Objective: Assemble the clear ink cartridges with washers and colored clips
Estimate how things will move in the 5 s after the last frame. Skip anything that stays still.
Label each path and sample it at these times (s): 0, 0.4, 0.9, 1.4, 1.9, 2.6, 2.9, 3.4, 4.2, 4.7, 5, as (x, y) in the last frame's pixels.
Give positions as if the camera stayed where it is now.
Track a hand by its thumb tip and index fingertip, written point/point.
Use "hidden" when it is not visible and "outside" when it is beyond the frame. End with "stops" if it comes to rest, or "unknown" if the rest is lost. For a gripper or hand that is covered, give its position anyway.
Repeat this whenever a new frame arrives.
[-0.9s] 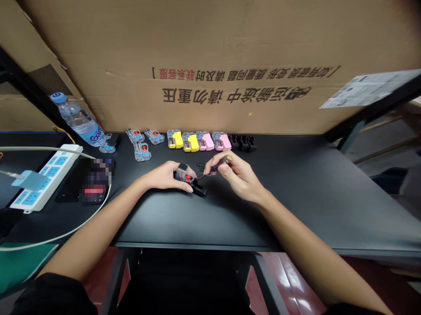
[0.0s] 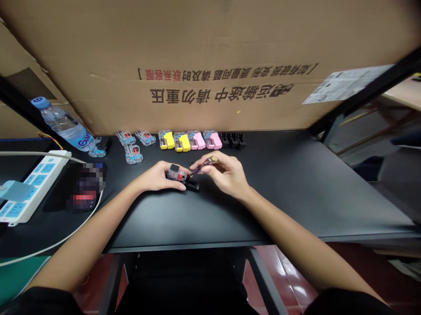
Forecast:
small purple screwdriver: (201, 167) (203, 166) (209, 164) (202, 171) (219, 155) (214, 156) (214, 157) (213, 158) (204, 158) (210, 155) (204, 167)
clear cartridge with black cap: (176, 173) (176, 173) (175, 172) (174, 171) (169, 161) (169, 161) (174, 168) (174, 172) (161, 154) (164, 156) (172, 153)
black clip: (192, 186) (193, 185) (192, 182) (190, 180) (185, 162) (186, 161) (193, 174) (193, 181) (175, 155) (176, 160) (183, 168)
left hand: (187, 190)/(190, 175) (188, 190)/(191, 174) (188, 188)/(191, 171) (187, 187)/(190, 171) (182, 167)/(181, 156) (182, 165)/(182, 156) (188, 175)/(189, 167) (188, 180)/(192, 175) (176, 154)/(173, 153) (175, 163)/(168, 154) (179, 159)/(175, 152)
right hand: (199, 167)/(199, 167) (200, 164)/(202, 166) (212, 162)/(203, 162) (194, 177)/(197, 172) (215, 151)/(215, 151) (209, 154)/(209, 154) (210, 153)/(210, 153) (208, 155)/(208, 156) (198, 159)/(196, 159) (207, 151)/(204, 151) (191, 169)/(190, 163)

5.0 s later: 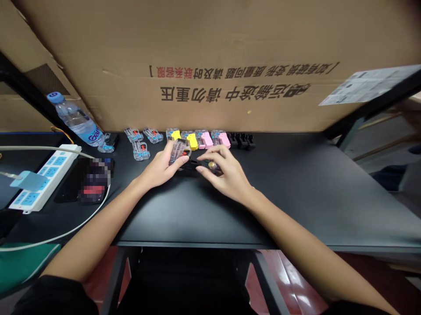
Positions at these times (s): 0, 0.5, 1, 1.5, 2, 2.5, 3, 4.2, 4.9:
small purple screwdriver: (212, 166) (207, 172) (207, 171) (205, 173) (213, 178) (227, 165) (269, 139) (227, 153) (230, 151)
clear cartridge with black cap: (180, 151) (183, 154) (185, 153) (187, 155) (191, 161) (170, 146) (164, 154) (156, 150) (161, 157)
black clip: (191, 166) (188, 169) (193, 168) (192, 171) (200, 175) (213, 161) (260, 141) stops
pink clip: (224, 139) (224, 139) (224, 139) (224, 139) (224, 139) (224, 139) (224, 139) (226, 150) (230, 147)
left hand: (187, 157)/(183, 150) (190, 157)/(186, 153) (192, 155)/(189, 159) (193, 158)/(187, 160) (196, 166)/(187, 167) (177, 146)/(171, 137) (167, 150)/(169, 146) (167, 158)/(158, 151) (171, 164)/(168, 160)
right hand: (199, 168)/(198, 162) (192, 175)/(191, 172) (193, 174)/(194, 173) (191, 175)/(193, 174) (198, 172)/(210, 184) (213, 161)/(219, 172) (261, 139)/(264, 144) (218, 157)/(216, 148) (221, 152)/(228, 146)

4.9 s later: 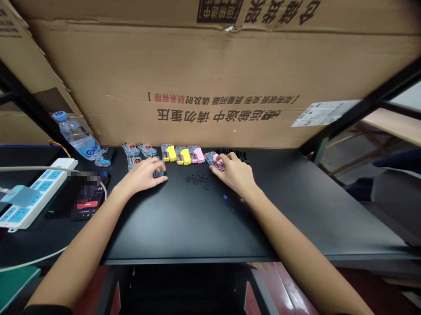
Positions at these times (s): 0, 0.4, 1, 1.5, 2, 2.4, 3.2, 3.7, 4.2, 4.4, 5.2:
small purple screwdriver: (220, 165) (220, 168) (200, 185) (203, 188) (211, 173) (208, 170) (207, 176) stops
clear cartridge with black cap: (157, 171) (149, 166) stops
clear cartridge with pink cap: (211, 158) (211, 161) (185, 181) (177, 182) (179, 184) stops
pink clip: (219, 162) (219, 164) (194, 183) (192, 188) (195, 196) (195, 195) (195, 196) (195, 197) (196, 192) stops
left hand: (166, 177)/(163, 173) (154, 170)/(155, 167) (187, 187)/(189, 182) (184, 193)/(182, 179) (189, 201)/(188, 185) (190, 203)/(190, 190) (189, 203)/(190, 191) (189, 203)/(190, 190) (190, 198)/(193, 182) (190, 198)/(193, 182) (191, 199)/(194, 185)
right hand: (212, 166)/(218, 161) (214, 170)/(219, 162) (185, 188)/(188, 183) (191, 193)/(192, 190) (210, 164)/(203, 167) (214, 163)/(204, 157) (207, 170)/(203, 172) (206, 170)/(205, 176) (199, 176)/(198, 175) (195, 175)/(198, 175) (207, 173)/(197, 170)

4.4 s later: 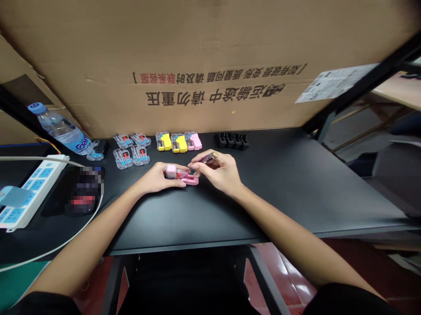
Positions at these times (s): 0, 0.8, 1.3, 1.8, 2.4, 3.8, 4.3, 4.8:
small purple screwdriver: (204, 162) (204, 160) (198, 165) (202, 165) (199, 166) (226, 144) (217, 151) (220, 147)
clear cartridge with pink cap: (174, 172) (175, 173) (175, 174) (176, 174) (175, 174) (181, 179) (170, 166) (164, 153)
pink clip: (191, 180) (192, 182) (192, 182) (193, 182) (192, 182) (198, 181) (190, 168) (178, 165)
left hand: (187, 186)/(190, 170) (188, 188)/(191, 173) (188, 188)/(189, 177) (188, 188)/(192, 176) (188, 187)/(191, 174) (194, 188)/(199, 178) (185, 174)/(184, 162) (175, 156)/(169, 151)
right hand: (191, 163)/(194, 162) (202, 159)/(192, 157) (192, 169)/(188, 169) (196, 169)/(193, 170) (194, 170)/(191, 172) (217, 143)/(217, 143) (210, 148)/(209, 151) (212, 145)/(209, 154)

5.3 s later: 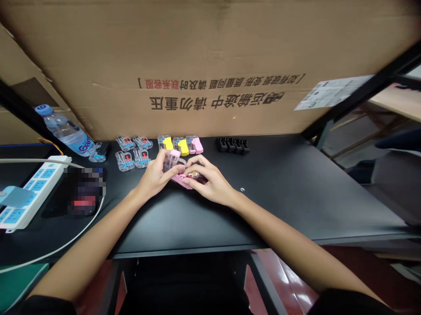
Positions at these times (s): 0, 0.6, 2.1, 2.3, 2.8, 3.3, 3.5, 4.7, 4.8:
small purple screwdriver: (195, 175) (202, 183) (222, 153) (216, 155) (210, 156) (205, 155) (210, 152) (214, 161) (214, 164)
clear cartridge with pink cap: (173, 161) (177, 169) (167, 171) (166, 174) (157, 161) (153, 152) (150, 146) stops
pink clip: (184, 180) (192, 185) (212, 149) (210, 147) (213, 146) (217, 146) stops
clear cartridge with pink cap: (191, 144) (191, 144) (191, 144) (191, 144) (197, 148) (196, 148) (198, 143) (175, 179) (176, 178)
pink clip: (198, 146) (198, 146) (198, 146) (198, 146) (203, 150) (203, 150) (208, 147) (193, 186) (193, 187)
left hand: (183, 166)/(174, 159) (187, 178)/(174, 161) (174, 167)/(173, 163) (174, 175)/(171, 176) (159, 164)/(160, 162) (149, 159)/(157, 160) (153, 157)/(159, 153) (188, 194)/(182, 180) (188, 194)/(187, 174)
right hand: (185, 178)/(185, 177) (187, 177)/(199, 190) (216, 150)/(211, 146) (211, 155)/(209, 152) (200, 156)/(202, 151) (199, 156)/(202, 150) (203, 153)/(206, 145) (208, 157)/(200, 163) (215, 152)/(203, 159)

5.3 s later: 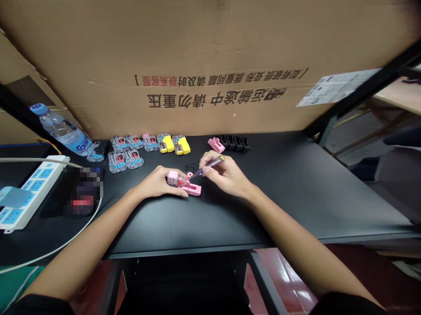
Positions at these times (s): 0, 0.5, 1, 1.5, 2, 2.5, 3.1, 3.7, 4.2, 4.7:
small purple screwdriver: (207, 167) (207, 169) (208, 170) (204, 172) (214, 160) (213, 160) (213, 161) (190, 177) (209, 158) (195, 176)
clear cartridge with pink cap: (150, 143) (150, 143) (150, 143) (150, 143) (150, 143) (150, 143) (150, 143) (152, 149) (164, 156) (170, 158)
clear cartridge with pink cap: (176, 179) (176, 180) (176, 179) (176, 178) (172, 170) (167, 162) (170, 166) hidden hidden hidden
pink clip: (193, 190) (193, 190) (193, 188) (193, 187) (185, 164) (186, 165) (185, 180) (172, 155) (179, 174) (180, 177)
pink washer: hidden hidden hidden hidden hidden hidden hidden (176, 188) (194, 175) hidden
left hand: (188, 196)/(188, 181) (188, 197)/(188, 182) (189, 195)/(187, 181) (188, 195)/(189, 179) (175, 171)/(182, 159) (179, 166)/(177, 159) (183, 174)/(177, 166) (167, 152)/(156, 147) (175, 159)/(170, 159) (179, 160)/(175, 164)
right hand: (200, 167)/(202, 170) (200, 171)/(198, 175) (200, 169)/(199, 175) (194, 176)/(196, 181) (206, 157)/(205, 163) (205, 158)/(204, 163) (205, 158)/(205, 165) (182, 178)/(181, 181) (199, 157)/(195, 161) (182, 176)/(180, 174)

